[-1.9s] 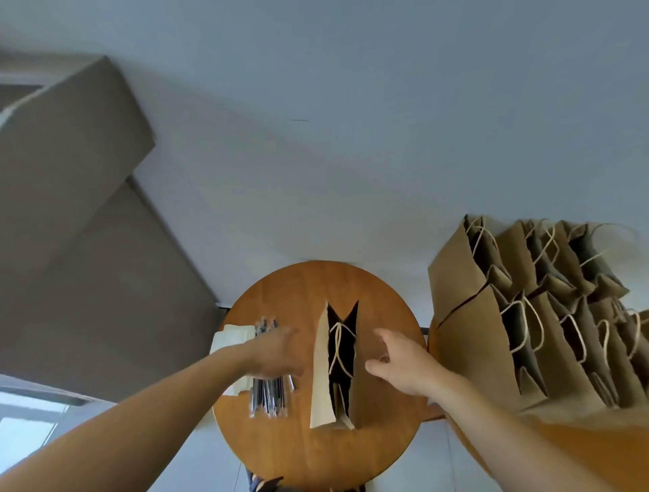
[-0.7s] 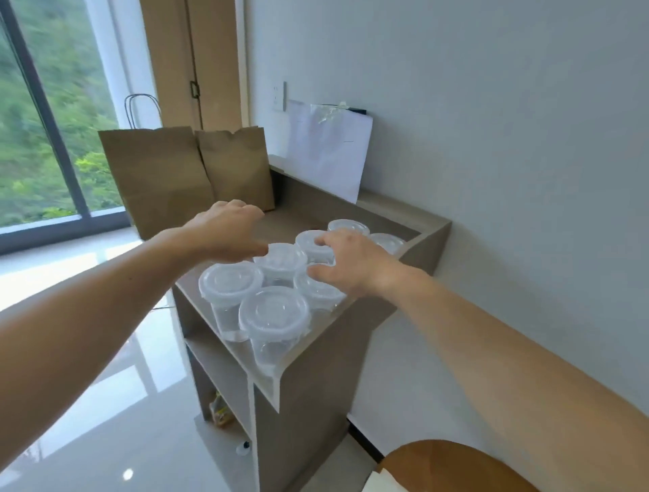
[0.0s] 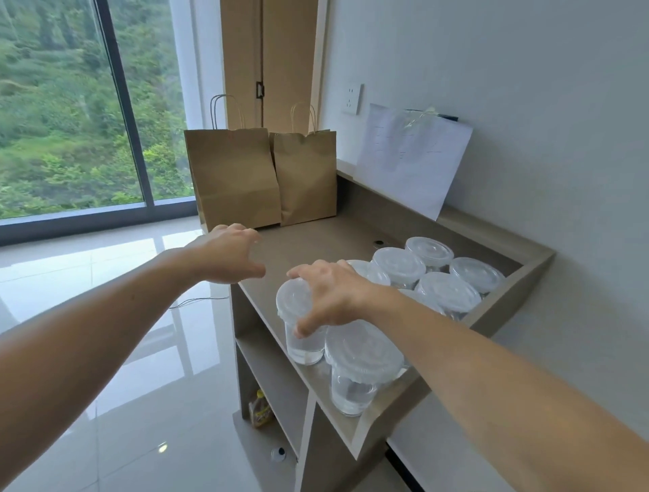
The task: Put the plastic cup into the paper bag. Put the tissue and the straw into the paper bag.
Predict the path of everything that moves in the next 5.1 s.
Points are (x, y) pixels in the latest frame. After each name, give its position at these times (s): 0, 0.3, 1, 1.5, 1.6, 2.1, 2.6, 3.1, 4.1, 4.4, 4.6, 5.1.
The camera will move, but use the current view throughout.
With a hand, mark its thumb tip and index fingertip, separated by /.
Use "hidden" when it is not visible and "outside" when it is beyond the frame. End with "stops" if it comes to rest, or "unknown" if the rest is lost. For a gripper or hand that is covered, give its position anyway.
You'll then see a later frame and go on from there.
clear lidded plastic cup: (302, 321) (336, 261) outside outside outside outside outside outside hidden hidden hidden hidden
left hand: (264, 268)/(261, 236) (300, 225)/(296, 192) outside outside outside outside outside outside outside outside outside outside
right hand: (292, 328)/(289, 270) (332, 265)/(341, 207) outside outside outside outside outside outside outside outside outside outside

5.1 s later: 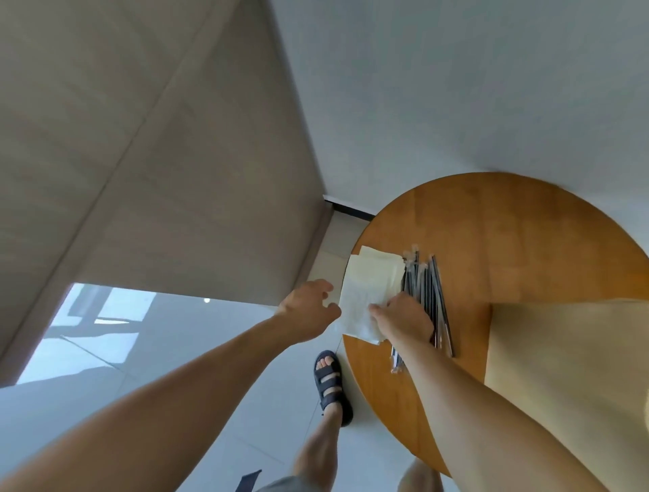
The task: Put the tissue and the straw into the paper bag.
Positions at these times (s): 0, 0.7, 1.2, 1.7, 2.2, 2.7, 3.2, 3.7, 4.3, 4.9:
brown paper bag: (573, 380) (573, 380) (573, 380) (573, 380) (573, 380) (573, 380) (573, 380) (573, 380) (569, 386) (582, 410)
white tissue: (365, 296) (365, 297) (367, 295) (401, 312) (406, 314) (525, 295) outside outside outside outside
wrapped black straw: (443, 306) (443, 306) (443, 306) (440, 299) (449, 294) (495, 269) (634, 302) outside outside outside
left hand: (336, 304)/(331, 285) (344, 310)/(336, 291) (347, 298)/(338, 287) (391, 302)/(394, 301) (393, 296)/(396, 291) (488, 272)/(499, 268) outside outside outside/(605, 401) outside/(632, 386)
right hand: (371, 302)/(384, 314) (376, 306)/(389, 303) (373, 301)/(378, 307) (445, 318)/(445, 318) (448, 324)/(451, 327) (498, 356)/(502, 354) outside outside outside outside

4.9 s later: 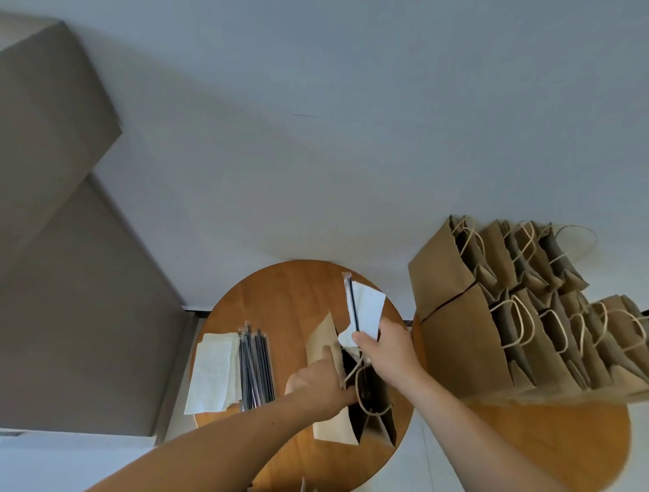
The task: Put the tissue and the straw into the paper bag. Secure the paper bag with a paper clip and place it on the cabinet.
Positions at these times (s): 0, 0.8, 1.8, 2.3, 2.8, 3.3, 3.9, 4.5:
brown paper bag: (350, 391) (356, 386) (351, 384) (340, 379) (341, 385) (333, 400) (342, 389) (343, 391)
white tissue: (363, 312) (346, 385) (347, 377) hidden hidden hidden hidden hidden
wrapped black straw: (354, 312) (349, 393) (346, 385) hidden hidden hidden hidden hidden
left hand: (360, 390)/(335, 354) (317, 381)/(322, 394) (335, 376)/(334, 371) (365, 405)/(358, 371) (336, 372)/(334, 389) (333, 380)/(332, 387) (323, 365)/(311, 381) (320, 367)/(319, 371)
right hand: (354, 330)/(360, 334) (345, 378)/(347, 376) (360, 305)/(362, 297) (363, 340)/(352, 352) (362, 355)/(361, 326) (362, 362)/(354, 359) (390, 334)/(386, 330) (382, 359)/(387, 371)

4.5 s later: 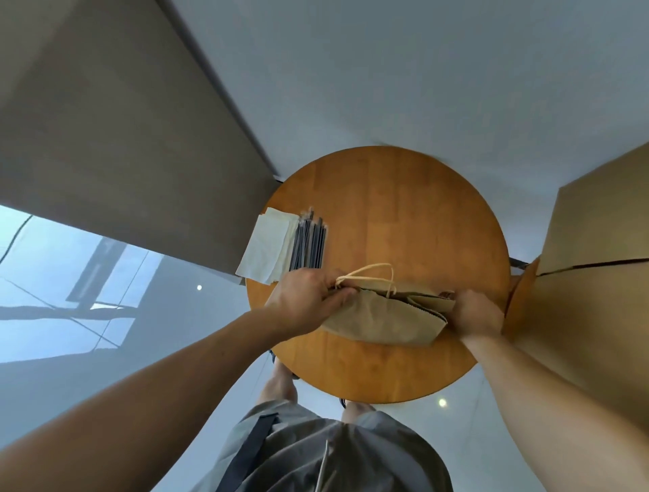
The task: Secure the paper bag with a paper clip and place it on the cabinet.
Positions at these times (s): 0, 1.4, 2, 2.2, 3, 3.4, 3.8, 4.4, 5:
brown paper bag: (383, 317) (352, 324) stops
left hand: (351, 285)/(352, 288) (353, 284)/(335, 295) (353, 283)/(353, 286) (357, 284)/(362, 284) (354, 278)/(351, 286) stops
right hand: (452, 300)/(452, 316) (381, 312)/(387, 316) (376, 286)/(380, 288) (378, 278)/(382, 282) (368, 276)/(367, 266) (373, 277)/(372, 278) (366, 277)/(365, 268) (372, 277)/(364, 261) (370, 281)/(367, 274)

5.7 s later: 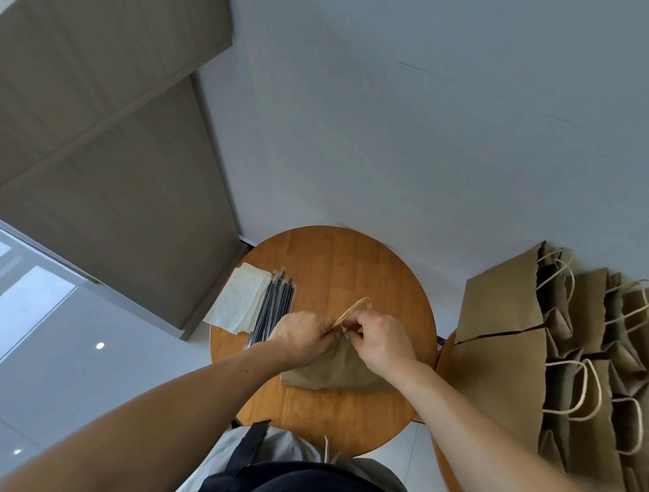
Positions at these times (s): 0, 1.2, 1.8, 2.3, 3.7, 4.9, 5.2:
blue paper clip: hidden hidden (342, 328) hidden hidden (345, 344) (344, 351)
left hand: (337, 326)/(332, 338) (336, 328)/(332, 335) (335, 327)/(332, 335) (334, 330)/(330, 340) (335, 326)/(334, 333) (296, 358)/(299, 336) (291, 348)/(288, 352)
right hand: (345, 327)/(342, 323) (348, 322)/(343, 322) (348, 321)/(342, 321) (346, 324)/(341, 324) (345, 324)/(341, 322) (380, 361)/(396, 330) (389, 362)/(389, 356)

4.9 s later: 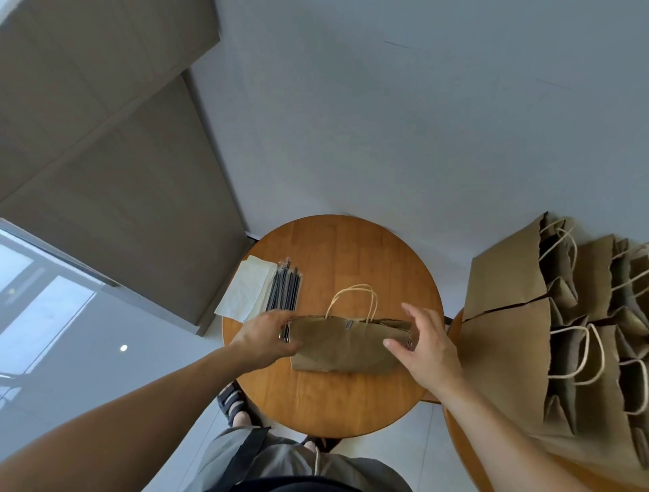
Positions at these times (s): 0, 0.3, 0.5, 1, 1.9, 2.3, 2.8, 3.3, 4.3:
brown paper bag: (348, 345) (343, 352) (335, 354) (91, 391) outside outside outside outside outside
blue paper clip: (349, 325) (349, 331) (341, 322) (77, 321) hidden hidden hidden hidden hidden
left hand: (302, 340)/(304, 319) (297, 331)/(295, 336) (283, 325)/(280, 339) outside unknown
right hand: (384, 338)/(399, 308) (393, 339)/(393, 334) (391, 331)/(389, 325) (185, 308)/(186, 308) unknown

